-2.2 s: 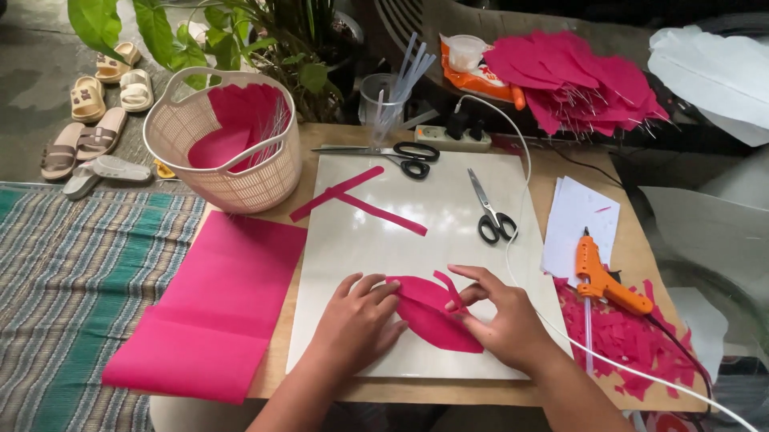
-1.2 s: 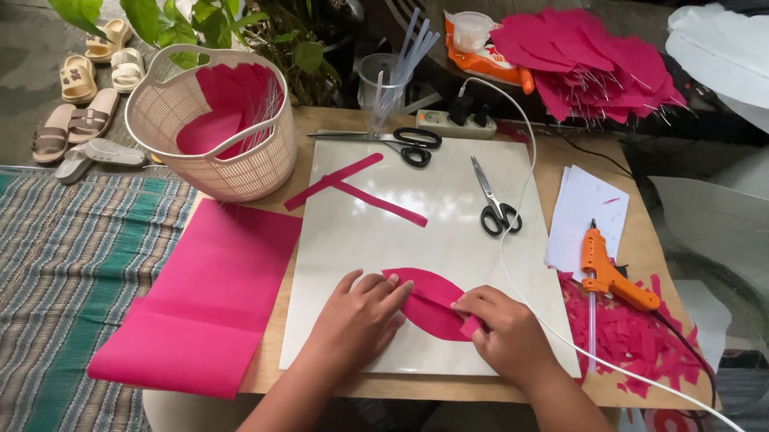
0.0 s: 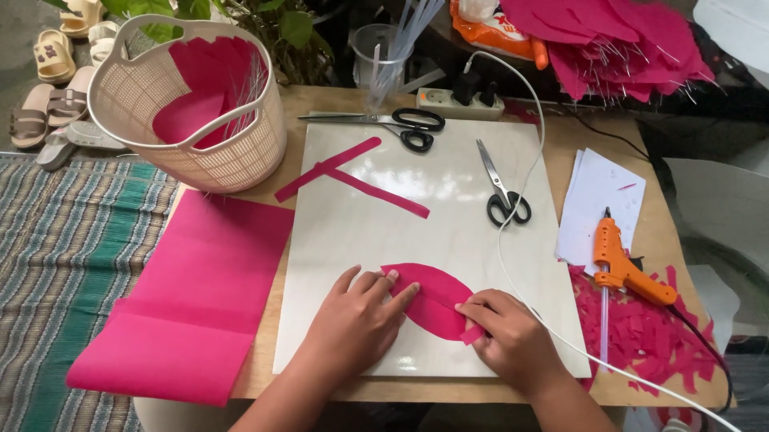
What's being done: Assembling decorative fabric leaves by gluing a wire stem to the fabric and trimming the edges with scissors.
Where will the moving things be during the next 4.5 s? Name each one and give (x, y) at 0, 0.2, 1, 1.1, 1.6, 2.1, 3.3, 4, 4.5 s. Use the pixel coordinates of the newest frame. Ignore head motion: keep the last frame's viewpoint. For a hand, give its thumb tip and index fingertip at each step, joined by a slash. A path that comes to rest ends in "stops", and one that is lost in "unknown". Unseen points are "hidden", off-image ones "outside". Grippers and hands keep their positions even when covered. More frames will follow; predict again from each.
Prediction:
narrow pink fabric strip: (441, 302) (440, 302) (437, 299) (436, 299) (432, 294) (427, 292) (430, 296) (426, 293) (418, 292)
right hand: (475, 323)/(461, 306) (474, 324)/(461, 305) (477, 326)/(446, 304) (474, 328)/(446, 304) (474, 320)/(444, 291) (471, 317)/(435, 289) (477, 320)/(447, 290) (475, 318)/(436, 285) (471, 315)/(429, 286)

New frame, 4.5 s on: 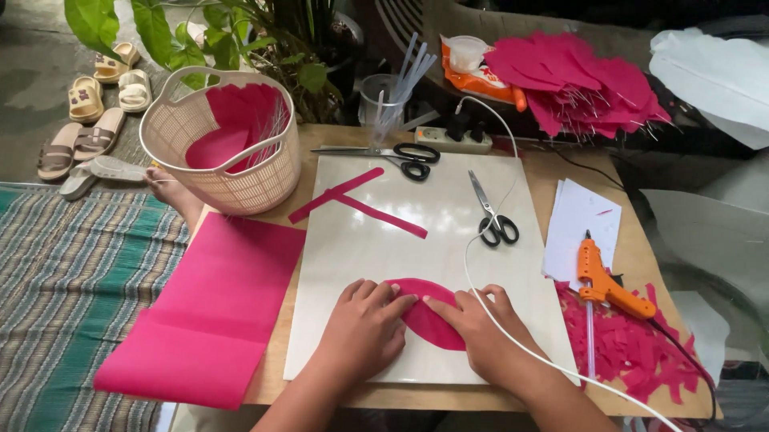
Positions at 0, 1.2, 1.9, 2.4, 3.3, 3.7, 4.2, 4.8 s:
narrow pink fabric strip: (422, 302) (445, 330) (458, 336) (460, 339) (459, 331) stops
left hand: (402, 325)/(410, 296) (399, 331)/(404, 296) (453, 364)/(452, 327) (449, 364)/(454, 330) (446, 356)/(447, 316) (447, 357)/(447, 317) (447, 358)/(445, 315) (444, 361)/(443, 322)
right hand: (471, 324)/(431, 297) (527, 391)/(529, 386) (493, 382)/(492, 360) (497, 381)/(495, 353) (501, 381)/(492, 375) (497, 378)/(491, 375) (501, 379)/(487, 370) (499, 359)/(491, 354)

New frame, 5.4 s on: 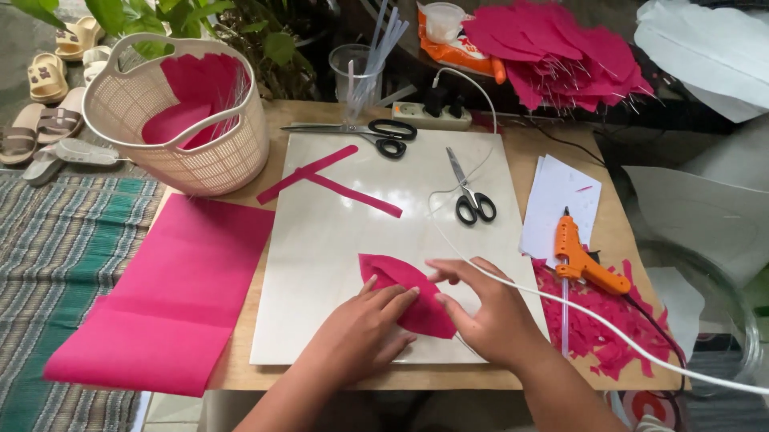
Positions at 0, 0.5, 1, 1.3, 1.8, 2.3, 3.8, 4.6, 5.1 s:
pink fabric leaf with wire stem: (411, 295) (408, 290) (392, 281) (389, 279) (389, 278) (390, 278) (390, 271) stops
narrow pink fabric strip: (392, 277) (397, 258) (376, 245) (373, 243) (372, 245) (372, 242) (376, 235) stops
orange hot glue gun: (579, 258) (579, 258) (579, 258) (572, 261) (570, 259) (563, 291) (444, 301) (447, 307) (446, 308)
left hand: (413, 338)/(412, 291) (408, 312)/(400, 274) (407, 314)/(382, 264) (404, 316)/(381, 263) (406, 320)/(382, 268) (406, 314)/(381, 264) (412, 320)/(382, 258) stops
right hand: (443, 303)/(427, 263) (441, 341)/(429, 336) (609, 313)/(589, 291) (600, 293)/(592, 249) (600, 284)/(594, 251) (570, 321)/(570, 291) (448, 320)/(444, 307) (454, 326)/(452, 323) (451, 323)/(451, 324)

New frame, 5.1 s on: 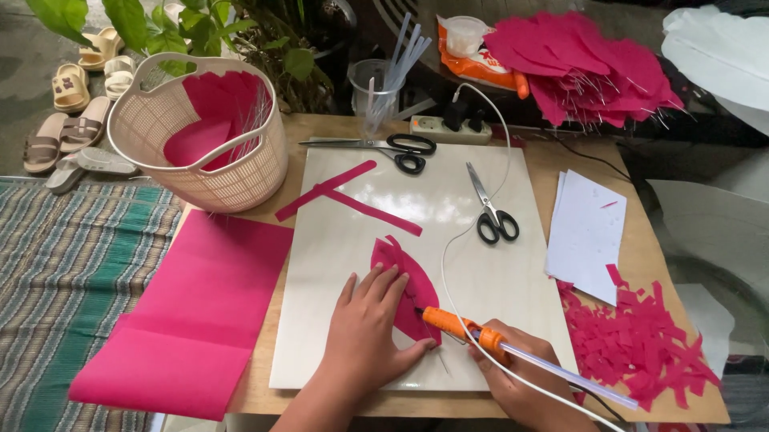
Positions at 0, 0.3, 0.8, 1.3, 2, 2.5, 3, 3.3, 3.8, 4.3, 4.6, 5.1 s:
orange hot glue gun: (467, 331) (468, 331) (479, 333) (477, 333) (479, 340) (488, 342) (488, 347) (488, 344) (491, 342) (487, 347) (489, 347) (494, 347)
right hand: (472, 347)/(472, 348) (472, 344)/(474, 348) (482, 345)/(484, 350) (480, 346)/(483, 352) (482, 357)/(488, 364) (494, 363)/(496, 367) (490, 368)/(497, 373) (491, 365)/(496, 372) (492, 361)/(500, 370) (492, 370)/(497, 373) (491, 367)/(497, 372) (497, 366)/(504, 375)

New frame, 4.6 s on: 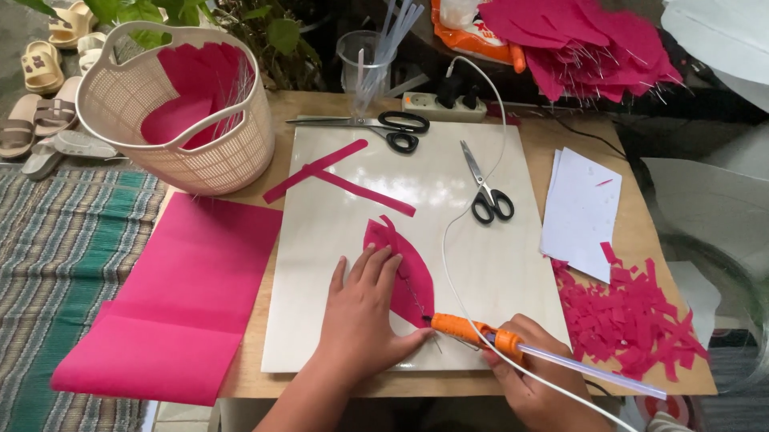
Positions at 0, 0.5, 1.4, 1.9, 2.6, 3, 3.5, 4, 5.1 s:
orange hot glue gun: (481, 334) (485, 334) (483, 338) (488, 339) (485, 350) (500, 361) (540, 354) (616, 255) (593, 255)
left hand: (431, 332)/(394, 260) (431, 331)/(394, 258) (419, 328)/(396, 256) (414, 325)/(396, 257) (414, 323)/(396, 255) (412, 327)/(395, 258) (413, 327)/(394, 259) (414, 330)/(396, 262) (409, 332)/(392, 242)
right hand: (483, 354)/(489, 358) (489, 353)/(496, 361) (486, 358)/(493, 362) (492, 356)/(496, 363) (504, 372)/(501, 357) (519, 376)/(508, 344) (582, 376)/(545, 337) (631, 290)/(630, 253) (420, 247)/(403, 229)

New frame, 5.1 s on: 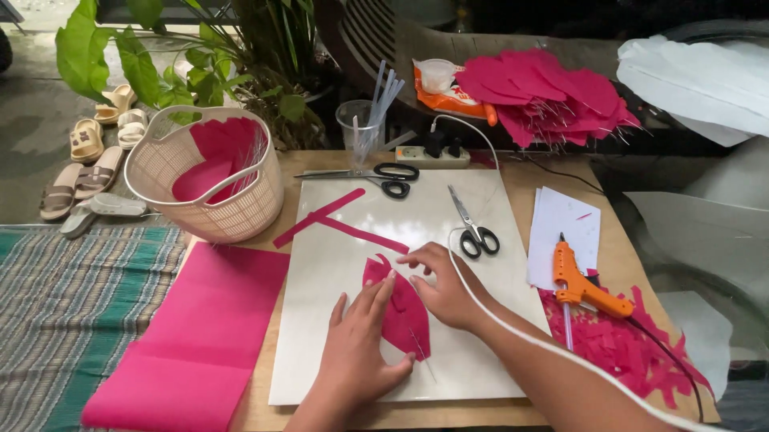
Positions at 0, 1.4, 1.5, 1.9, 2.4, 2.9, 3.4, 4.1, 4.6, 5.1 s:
narrow pink fabric strip: (387, 270) (412, 315) stops
left hand: (410, 362)/(391, 277) (439, 368)/(397, 293) (438, 369)/(399, 304) (439, 374)/(399, 304) (437, 370)/(398, 299) (436, 372)/(398, 298) (433, 372)/(398, 296) (429, 348)/(399, 298) (430, 358)/(401, 298) (433, 361)/(400, 296)
right hand: (417, 281)/(400, 265) (437, 341)/(427, 331) (439, 344)/(428, 333) (444, 354)/(433, 334) (441, 368)/(432, 359) (446, 377)/(432, 364) (444, 375)/(431, 364) (448, 380)/(433, 368) (451, 398)/(435, 368) (458, 375)/(431, 346)

